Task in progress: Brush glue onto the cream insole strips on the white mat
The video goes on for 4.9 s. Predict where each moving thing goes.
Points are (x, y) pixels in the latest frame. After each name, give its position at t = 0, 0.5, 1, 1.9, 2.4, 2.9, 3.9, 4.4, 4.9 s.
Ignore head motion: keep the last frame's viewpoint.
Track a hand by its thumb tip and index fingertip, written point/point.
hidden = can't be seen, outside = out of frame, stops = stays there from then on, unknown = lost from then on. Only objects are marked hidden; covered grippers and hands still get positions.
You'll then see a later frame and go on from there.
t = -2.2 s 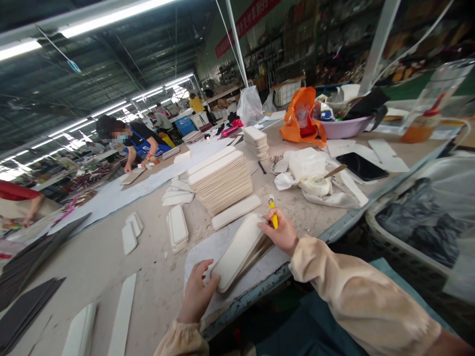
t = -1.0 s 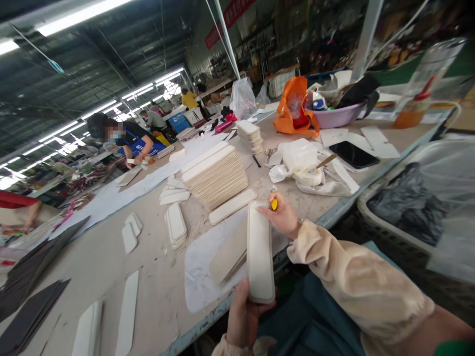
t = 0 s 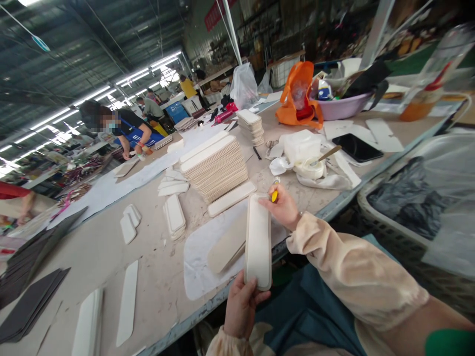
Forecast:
yellow-handled glue brush: (275, 194) (275, 192) (274, 189) (259, 172) (260, 170) (254, 186) (237, 231) (257, 209) (229, 246)
cream insole strip with beige backing: (258, 242) (256, 241) (248, 238) (231, 196) stops
left hand: (256, 275)/(257, 266) (253, 277)/(252, 267) (240, 271)/(239, 264) (211, 205)/(209, 207) (207, 209)/(206, 212) (222, 272)/(203, 249) stops
right hand: (261, 200)/(270, 196) (260, 201)/(271, 194) (260, 196)/(270, 192) (250, 181)/(254, 176) (250, 180)/(255, 178) unknown

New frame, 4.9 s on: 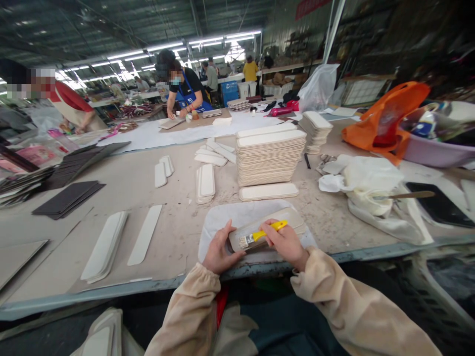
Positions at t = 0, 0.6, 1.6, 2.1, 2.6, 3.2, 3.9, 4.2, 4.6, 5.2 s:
yellow-handled glue brush: (263, 233) (273, 228) (274, 228) (298, 218) (303, 226) (301, 226) (299, 224) (287, 239) (289, 237) (296, 235)
right hand: (264, 224)/(264, 236) (275, 220)/(274, 231) (273, 222)/(271, 231) (297, 212)/(298, 226) (299, 228)/(298, 229) (299, 221)/(295, 229) (293, 227)/(289, 225) (286, 238)/(280, 237) (287, 237)/(286, 238) (293, 232)/(292, 234)

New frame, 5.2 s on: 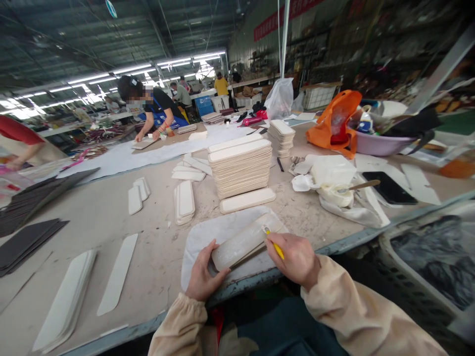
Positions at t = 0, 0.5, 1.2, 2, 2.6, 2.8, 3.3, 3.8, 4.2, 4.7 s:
yellow-handled glue brush: (273, 242) (275, 232) (269, 243) (279, 234) (286, 228) (284, 228) (283, 218) (292, 212) (291, 211) (288, 216)
cream insole strip: (118, 273) (118, 273) (118, 273) (118, 273) (119, 266) (115, 268) (166, 260) (248, 263) (237, 262) (281, 260)
left hand: (225, 268)/(214, 242) (225, 268)/(215, 242) (228, 272)/(216, 243) (172, 259)/(164, 250) (122, 283)/(121, 280) (116, 283)/(119, 290) (151, 273)/(155, 271) (227, 268)/(223, 276) (223, 259)/(219, 267) (253, 291)/(255, 294)

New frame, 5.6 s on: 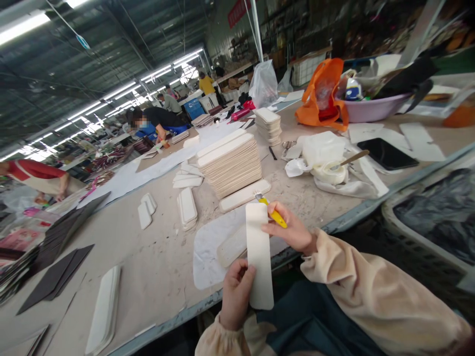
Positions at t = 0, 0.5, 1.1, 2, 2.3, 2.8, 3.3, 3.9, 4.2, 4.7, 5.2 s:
yellow-handled glue brush: (272, 212) (287, 196) (282, 197) (276, 201) (276, 201) (276, 202) (274, 200) (275, 199) (259, 219) (258, 225) (276, 204)
cream insole strip: (259, 255) (267, 252) (243, 233) stops
beige backing strip: (235, 244) (235, 244) (235, 244) (235, 244) (235, 244) (235, 244) (235, 244) (235, 244) (235, 244) (235, 244) (246, 237)
left hand: (255, 267)/(253, 272) (264, 288)/(261, 291) (220, 249)/(220, 251) (222, 247)/(219, 260) (223, 248)/(219, 258) (223, 249)/(219, 259) (223, 249)/(219, 259) (223, 249)/(219, 257) (224, 248)/(219, 248) stops
right hand: (265, 224)/(273, 215) (273, 206)/(286, 200) (269, 206)/(278, 203) (267, 209)/(272, 207) (269, 210)/(272, 208) (270, 211)/(270, 210) (267, 210)/(269, 210) (268, 210)/(270, 210) (254, 232)/(255, 230) (253, 242)/(256, 235) (267, 215)/(271, 211)

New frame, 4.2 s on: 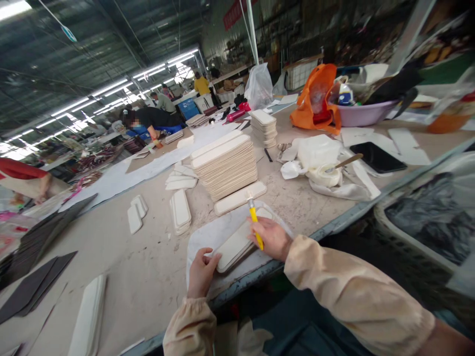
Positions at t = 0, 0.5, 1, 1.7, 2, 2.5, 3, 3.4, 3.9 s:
yellow-handled glue brush: (255, 222) (254, 229) (273, 207) (270, 205) (274, 202) stops
cream insole strip: (239, 241) (238, 242) (240, 239) (242, 239) (241, 240) (269, 271) (274, 269) (274, 265) (275, 264)
beige backing strip: (240, 245) (240, 245) (242, 243) (244, 243) (243, 244) (276, 277) (281, 274) (280, 269) (279, 267)
left hand: (219, 254)/(213, 254) (220, 253)/(216, 253) (219, 254)/(216, 253) (218, 256)/(214, 256) (220, 258)/(215, 260) (274, 305)/(284, 300) (288, 300)/(290, 298) stops
right hand: (251, 237)/(251, 234) (250, 247)/(253, 239) (263, 219)/(267, 214) (265, 216)/(265, 214) (264, 213)/(270, 210) stops

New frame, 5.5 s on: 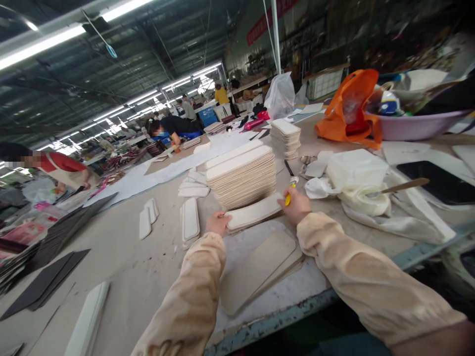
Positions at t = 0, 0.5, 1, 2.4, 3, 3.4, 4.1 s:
yellow-handled glue brush: (291, 190) (298, 192) (317, 223) hidden hidden (310, 258) (252, 280)
right hand: (279, 201)/(284, 197) (285, 205)/(292, 200) (324, 218)/(316, 219) unknown

